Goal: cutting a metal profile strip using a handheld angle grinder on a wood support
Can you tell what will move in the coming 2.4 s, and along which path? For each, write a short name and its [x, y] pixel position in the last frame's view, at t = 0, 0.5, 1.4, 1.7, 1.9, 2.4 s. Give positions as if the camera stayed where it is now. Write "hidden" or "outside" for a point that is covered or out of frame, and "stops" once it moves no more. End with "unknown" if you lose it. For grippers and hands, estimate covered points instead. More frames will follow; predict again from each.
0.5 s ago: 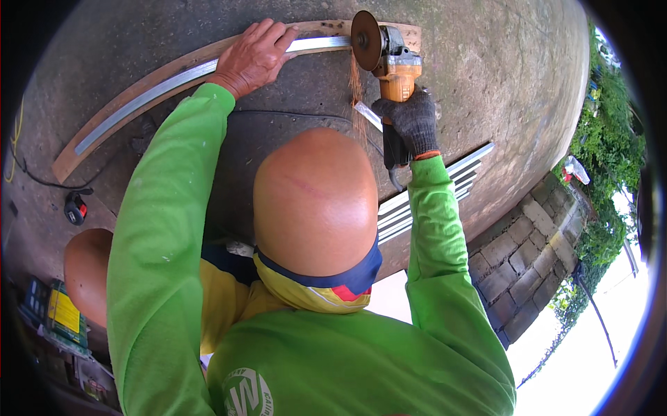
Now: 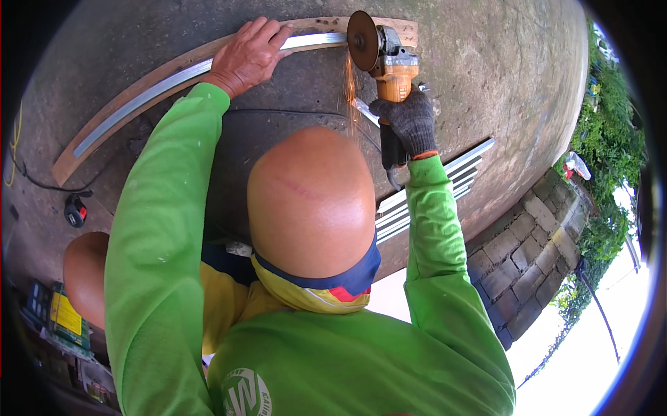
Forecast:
long silver metal profile strip: [194, 71] [195, 71] [210, 66] [199, 68] stops

